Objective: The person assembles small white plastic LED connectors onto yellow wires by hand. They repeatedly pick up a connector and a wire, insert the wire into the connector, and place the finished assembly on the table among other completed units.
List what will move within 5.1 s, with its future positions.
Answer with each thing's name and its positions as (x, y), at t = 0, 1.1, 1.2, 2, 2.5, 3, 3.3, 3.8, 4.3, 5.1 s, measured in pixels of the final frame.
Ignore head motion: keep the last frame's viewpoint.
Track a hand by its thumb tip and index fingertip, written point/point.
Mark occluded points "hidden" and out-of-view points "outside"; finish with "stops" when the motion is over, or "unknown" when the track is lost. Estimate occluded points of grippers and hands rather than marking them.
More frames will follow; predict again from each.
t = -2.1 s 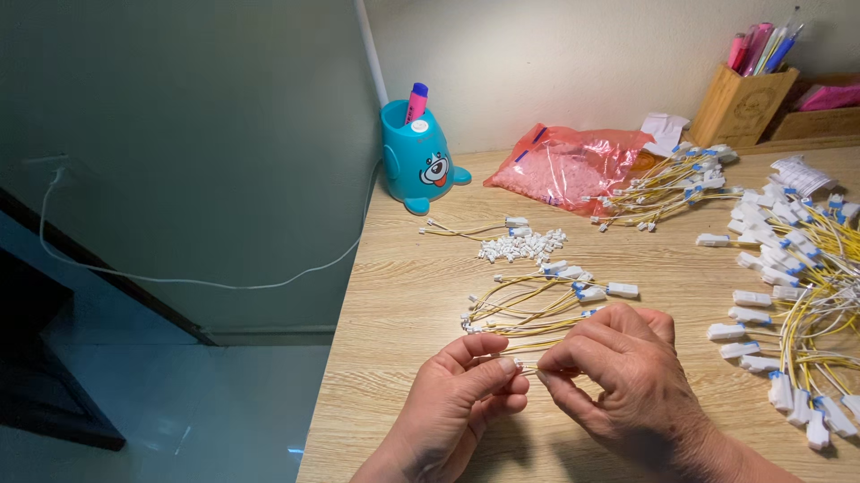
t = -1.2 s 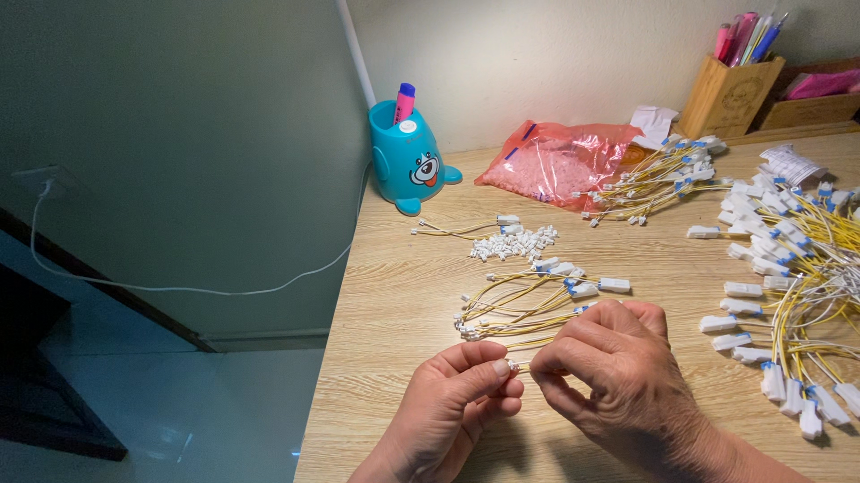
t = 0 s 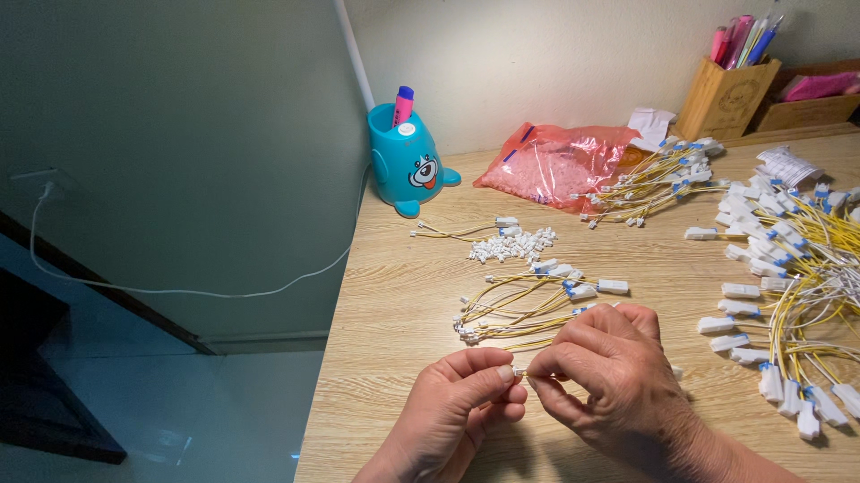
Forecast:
yellow and white wire pair with white-blue plug: (533, 374) (533, 371) (534, 371) (534, 372) (534, 372) (536, 373) (535, 374) (536, 376) (538, 365) (584, 371)
tiny white plastic connector: (517, 372) (515, 367) (515, 367) (516, 370) (519, 370) (520, 370) (521, 372) (523, 375) (503, 358) (510, 361)
left hand: (513, 372)/(510, 361) (508, 367)/(510, 355) (510, 368)/(513, 355) (513, 371)/(515, 357) (514, 372)/(513, 359) (516, 371)/(510, 360) (517, 373)/(512, 364) (520, 377)/(514, 368) (499, 360)/(490, 349) (507, 362)/(509, 345)
right hand: (533, 369)/(539, 381) (530, 363)/(543, 380) (533, 361)/(544, 383) (532, 361)/(543, 381) (531, 362)/(546, 381) (536, 363)/(547, 381) (530, 369)/(543, 383) (532, 373)/(543, 382) (546, 351)/(555, 363) (570, 335)/(566, 326)

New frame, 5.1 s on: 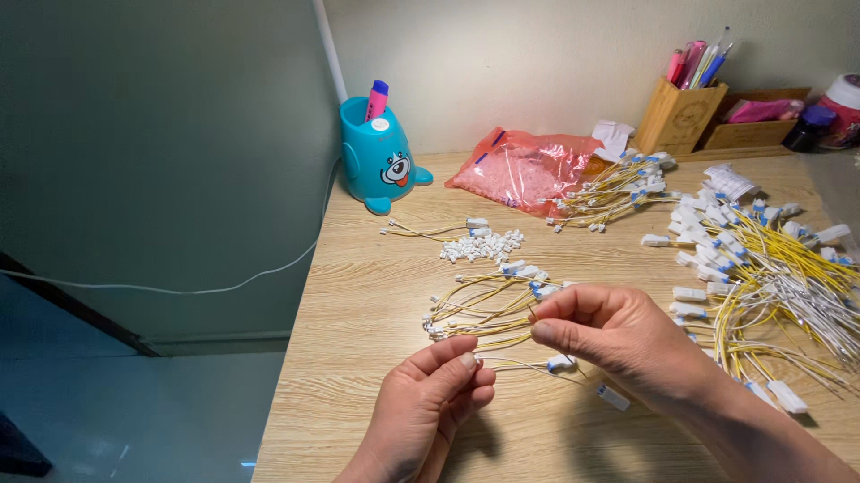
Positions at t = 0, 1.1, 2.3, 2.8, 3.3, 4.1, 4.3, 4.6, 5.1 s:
yellow and white wire pair with white-blue plug: (548, 369) (516, 367) (523, 368) (525, 368) (526, 369) (508, 372) (508, 373) (506, 374) (517, 354)
tiny white plastic connector: (477, 360) (484, 363) (487, 364) (485, 365) (488, 366) (488, 367) (489, 368) (492, 372) (468, 353)
left hand: (475, 360)/(477, 344) (480, 366)/(479, 349) (481, 370)/(476, 351) (479, 370)/(475, 351) (482, 371)/(478, 352) (484, 372)/(476, 352) (488, 372)/(479, 351) (488, 374)/(480, 357) (466, 355)/(459, 331)
right hand: (536, 334)/(532, 325) (513, 366)/(516, 369) (514, 369)/(524, 379) (516, 371)/(525, 379) (515, 374)/(522, 379) (502, 375)/(515, 380) (506, 373)/(516, 381) (501, 374)/(513, 385) (519, 364)/(515, 327)

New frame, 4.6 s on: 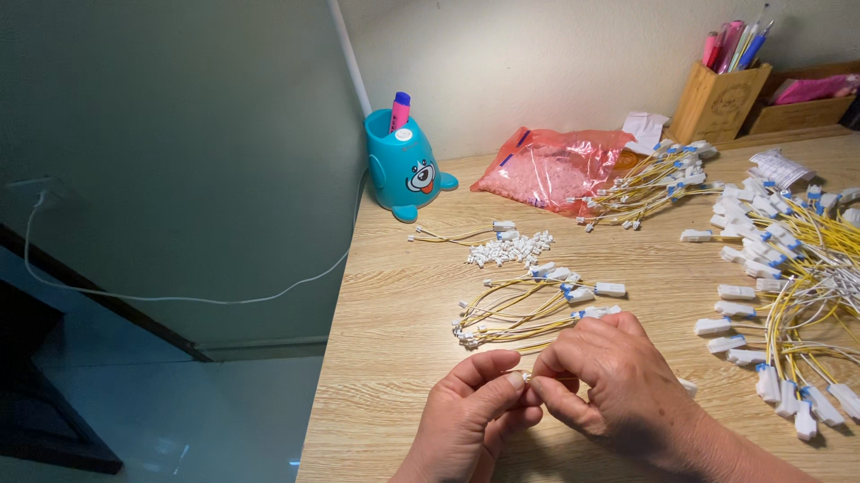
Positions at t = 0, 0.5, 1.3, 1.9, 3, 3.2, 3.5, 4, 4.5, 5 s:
yellow and white wire pair with white-blue plug: (540, 378) (551, 358) (530, 327) stops
tiny white plastic connector: (525, 377) (500, 358) (453, 335) (456, 337) (464, 342) hidden hidden hidden hidden hidden
yellow and white wire pair with white-blue plug: hidden hidden hidden hidden hidden hidden (777, 329) (726, 336) (774, 266) (744, 256)
left hand: (522, 379)/(513, 362) (498, 361)/(490, 336) (445, 340)/(450, 319) (451, 339)/(438, 313) (459, 346)/(446, 322) (453, 345)/(439, 318) (505, 389)/(514, 374) (511, 387)/(520, 376) (515, 383)/(523, 373) (522, 414)/(511, 349)
right hand: (534, 379)/(547, 390) (552, 369)/(547, 331) (605, 332)/(568, 305) (596, 322)/(583, 248) (590, 323)/(573, 268) (594, 318)/(578, 271) (768, 276)/(757, 266) (699, 331)/(696, 329) (756, 267)/(752, 265) outside

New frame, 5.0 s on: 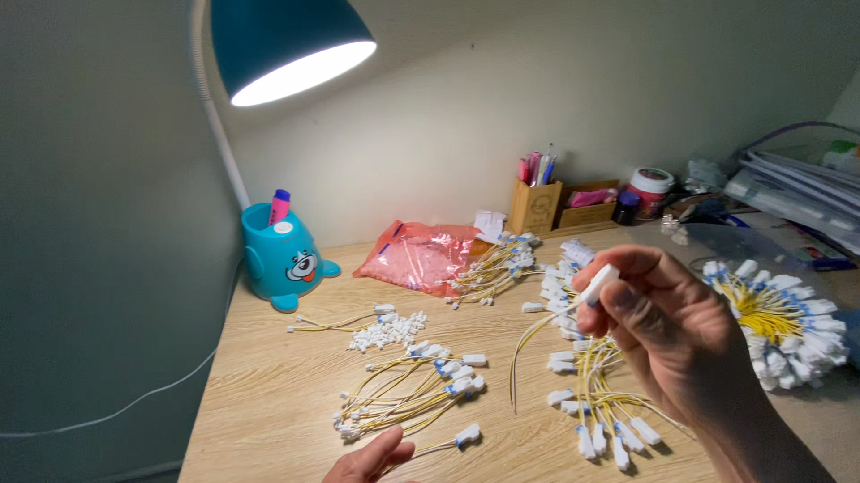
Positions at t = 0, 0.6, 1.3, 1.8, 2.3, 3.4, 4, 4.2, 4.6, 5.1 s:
yellow and white wire pair with white-blue plug: (540, 326) (434, 469) outside outside outside outside (400, 481) (402, 481) outside (410, 475)
left hand: outside/(395, 430) (427, 476)/(436, 481) outside outside outside outside (366, 347)/(365, 344) (389, 344)/(376, 344) (382, 341)/(382, 346) (379, 445)/(374, 439)
right hand: (613, 299)/(603, 269) (464, 431)/(455, 421) (465, 465)/(463, 463) outside (512, 451)/(520, 464) outside (404, 481)/outside (402, 482)/outside outside (408, 478)/outside

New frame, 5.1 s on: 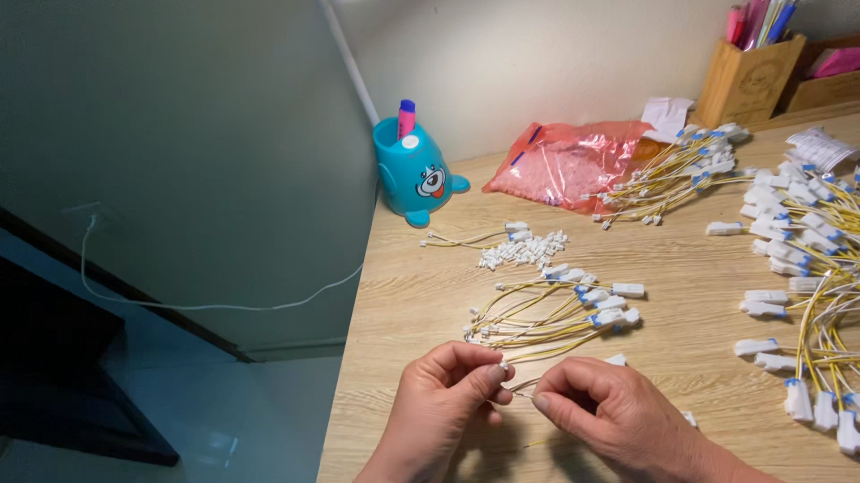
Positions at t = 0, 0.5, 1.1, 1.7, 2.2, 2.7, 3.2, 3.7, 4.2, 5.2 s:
yellow and white wire pair with white-blue plug: (540, 400) (556, 417) (555, 416) (559, 420) (564, 430) (564, 430) (562, 434) (564, 433) (564, 430) (564, 425)
tiny white plastic connector: (507, 368) (518, 392) (515, 390) (522, 398) (524, 403) (529, 409) (531, 413) (530, 404) (528, 403) (522, 392)
left hand: (507, 366)/(503, 360) (516, 393)/(515, 386) (513, 391)/(507, 378) (519, 400)/(512, 381) (522, 404)/(517, 381) (528, 410)/(519, 383) (531, 414)/(522, 387) (528, 406)/(527, 388) (526, 402)/(524, 408) (520, 391)/(524, 396)
right hand: (538, 401)/(542, 409) (546, 399)/(559, 418) (547, 398)/(561, 421) (546, 401)/(573, 426) (552, 401)/(581, 427) (548, 406)/(559, 421) (546, 407)/(560, 425) (545, 403)/(554, 422) (546, 399)/(569, 420) (547, 392)/(563, 420)

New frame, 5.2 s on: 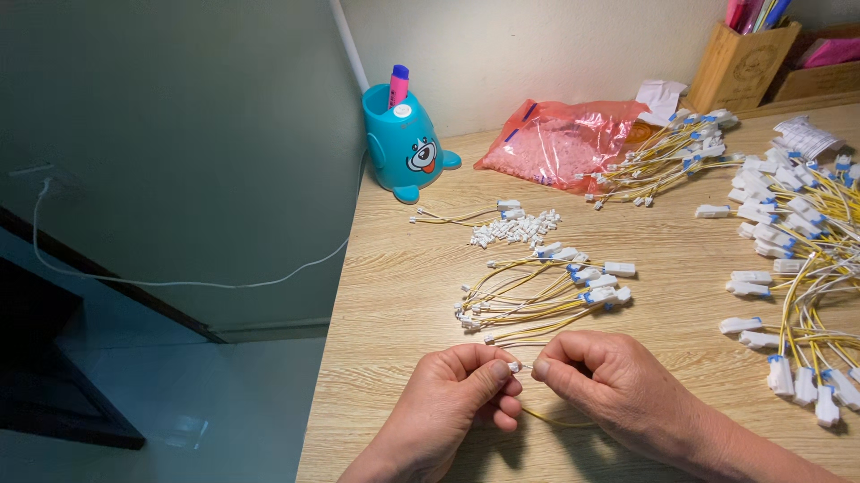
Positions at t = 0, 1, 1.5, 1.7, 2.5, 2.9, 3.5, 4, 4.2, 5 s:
yellow and white wire pair with white-blue plug: (555, 398) (557, 396) (563, 405) (563, 403) (568, 410) (566, 419) (545, 374) (530, 381) (533, 370) (533, 370)
tiny white plastic connector: (515, 366) (521, 374) (527, 384) (524, 381) (530, 390) (532, 394) (508, 362) (511, 361) (514, 370) (516, 368)
left hand: (513, 365)/(516, 370) (522, 372)/(521, 384) (524, 381)/(524, 388) (522, 378)/(524, 386) (527, 388)/(530, 396) (530, 392)/(532, 401) (507, 359)/(508, 370) (509, 358)/(512, 370) (512, 368)/(514, 379) (512, 365)/(516, 378)
right hand: (539, 366)/(554, 393) (541, 375)/(562, 392) (552, 382)/(570, 401) (549, 377)/(575, 398) (545, 389)/(564, 405) (538, 398)/(562, 413) (542, 389)/(541, 369) (521, 400)/(520, 393) (538, 372)/(544, 375) (539, 382)/(545, 384)

